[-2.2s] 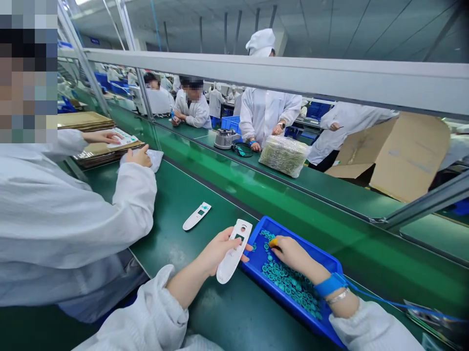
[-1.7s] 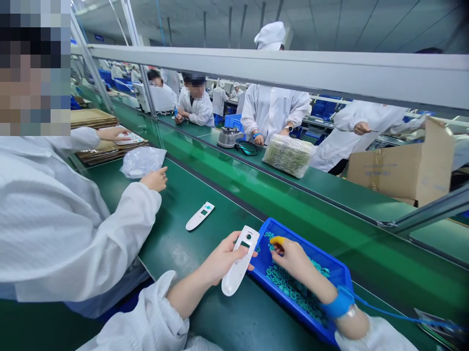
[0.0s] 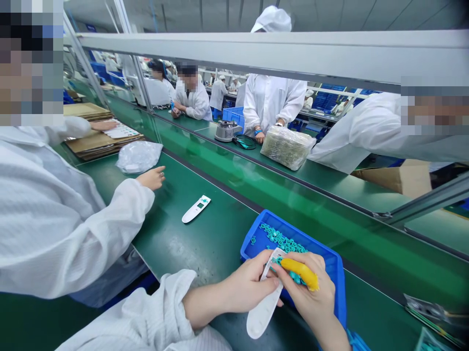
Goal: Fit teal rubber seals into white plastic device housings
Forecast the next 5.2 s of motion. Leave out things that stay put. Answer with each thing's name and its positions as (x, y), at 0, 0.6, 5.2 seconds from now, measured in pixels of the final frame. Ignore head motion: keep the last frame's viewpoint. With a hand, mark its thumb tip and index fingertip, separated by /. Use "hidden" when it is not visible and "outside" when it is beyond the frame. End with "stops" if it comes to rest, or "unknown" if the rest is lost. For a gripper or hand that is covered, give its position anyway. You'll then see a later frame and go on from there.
white plastic housing: (266, 294) (265, 291) (195, 207)
teal rubber seal: (276, 261) (277, 259) (208, 205)
left hand: (286, 282)/(287, 263) (281, 287)/(289, 261) (301, 266)/(286, 263)
right hand: (278, 263)/(284, 261) (277, 262)/(286, 259) (309, 281)/(304, 273)

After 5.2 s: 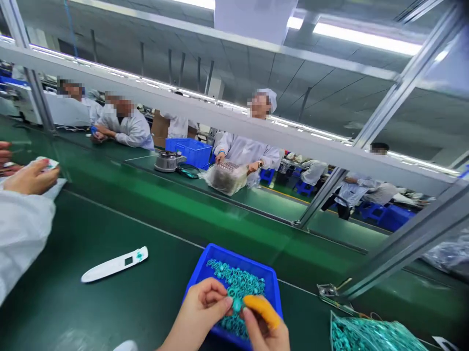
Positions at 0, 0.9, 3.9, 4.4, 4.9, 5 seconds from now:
teal rubber seal: (237, 305) (239, 315) hidden hidden (227, 294) (225, 300)
left hand: (237, 296)/(227, 297) (235, 309)/(230, 305) (112, 218)/(129, 211) (130, 234)/(158, 245) (207, 278)/(213, 290) (221, 291)/(225, 316)
right hand: (246, 308)/(243, 301) (244, 323)/(245, 314) unknown

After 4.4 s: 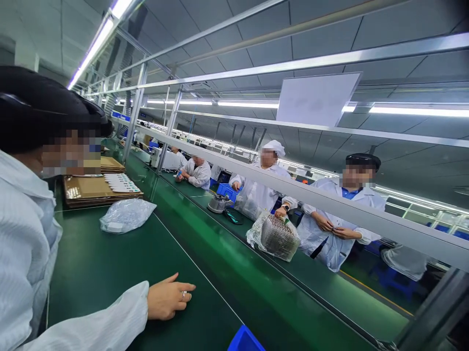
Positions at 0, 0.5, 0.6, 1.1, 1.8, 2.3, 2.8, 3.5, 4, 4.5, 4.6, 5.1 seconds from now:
left hand: (184, 272)/(200, 294) outside outside outside outside outside outside outside outside outside outside outside

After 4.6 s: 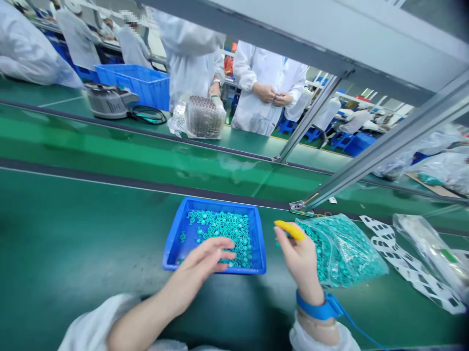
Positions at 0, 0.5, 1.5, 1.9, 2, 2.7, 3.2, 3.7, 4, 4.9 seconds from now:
white plastic housing: hidden hidden (275, 195) (275, 195) (275, 195) (275, 195) (275, 195) (275, 195) (275, 195) (175, 236)
small bunch of teal rubber seals: (278, 239) (219, 255) (192, 257) (188, 257) (189, 260) (189, 261) (194, 259) (202, 254) (207, 252) hidden
left hand: (219, 246)/(230, 243) (214, 242)/(224, 236) (177, 240)/(201, 235) (172, 241)/(200, 235) (171, 241)/(202, 236) (175, 239)/(203, 232) (174, 241)/(204, 232) (178, 238)/(202, 236) (179, 238)/(202, 233) (197, 239)/(203, 217)
right hand: (277, 230)/(274, 228) (228, 227)/(220, 232) (208, 257)/(201, 248) (213, 257)/(207, 243) (216, 255)/(211, 244) (202, 256)/(199, 245) (210, 250)/(210, 238) (206, 255)/(202, 247) (208, 255)/(207, 248) (211, 218)/(205, 220)

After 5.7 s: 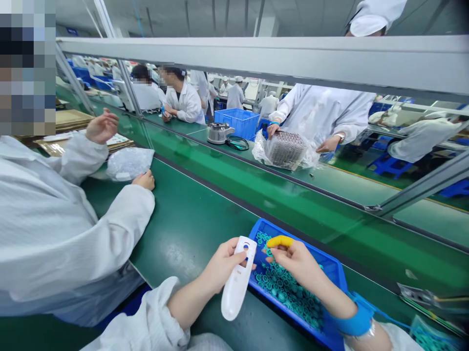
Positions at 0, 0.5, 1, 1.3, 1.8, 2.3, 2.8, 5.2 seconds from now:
white plastic housing: (239, 278) (251, 293) (253, 293) (253, 295) (251, 299) (250, 298) (252, 289) hidden
teal rubber seal: (268, 253) (271, 258) (261, 259) (261, 260) (258, 261) (255, 258) (259, 259) hidden
left hand: (253, 251)/(253, 248) (269, 266)/(268, 259) (268, 272)/(270, 264) (271, 267)/(271, 262) (270, 262)/(273, 265) (266, 260)/(269, 263) (266, 260)/(271, 259) (275, 255)/(276, 246)
right hand: (269, 250)/(262, 249) (272, 262)/(268, 257) (270, 260)/(263, 263) (271, 261)/(263, 262) (270, 263)/(261, 263) (267, 268)/(259, 259) (267, 262)/(259, 249) unknown

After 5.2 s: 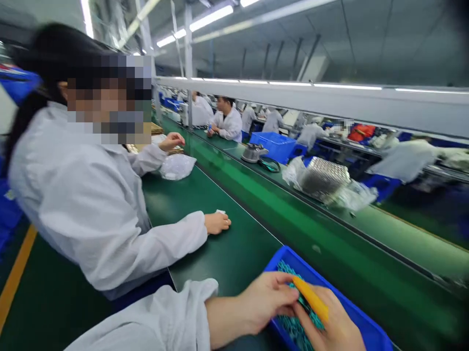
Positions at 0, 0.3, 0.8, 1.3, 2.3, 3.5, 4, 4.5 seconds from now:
teal rubber seal: (292, 286) (293, 292) (300, 307) (296, 309) (320, 339) hidden hidden hidden
left hand: (303, 290)/(303, 283) (301, 296)/(300, 287) (301, 312)/(306, 300) (291, 306)/(295, 317) (317, 340)/(324, 350) (300, 304)/(304, 309) (308, 316)/(314, 315) (302, 286)/(314, 295)

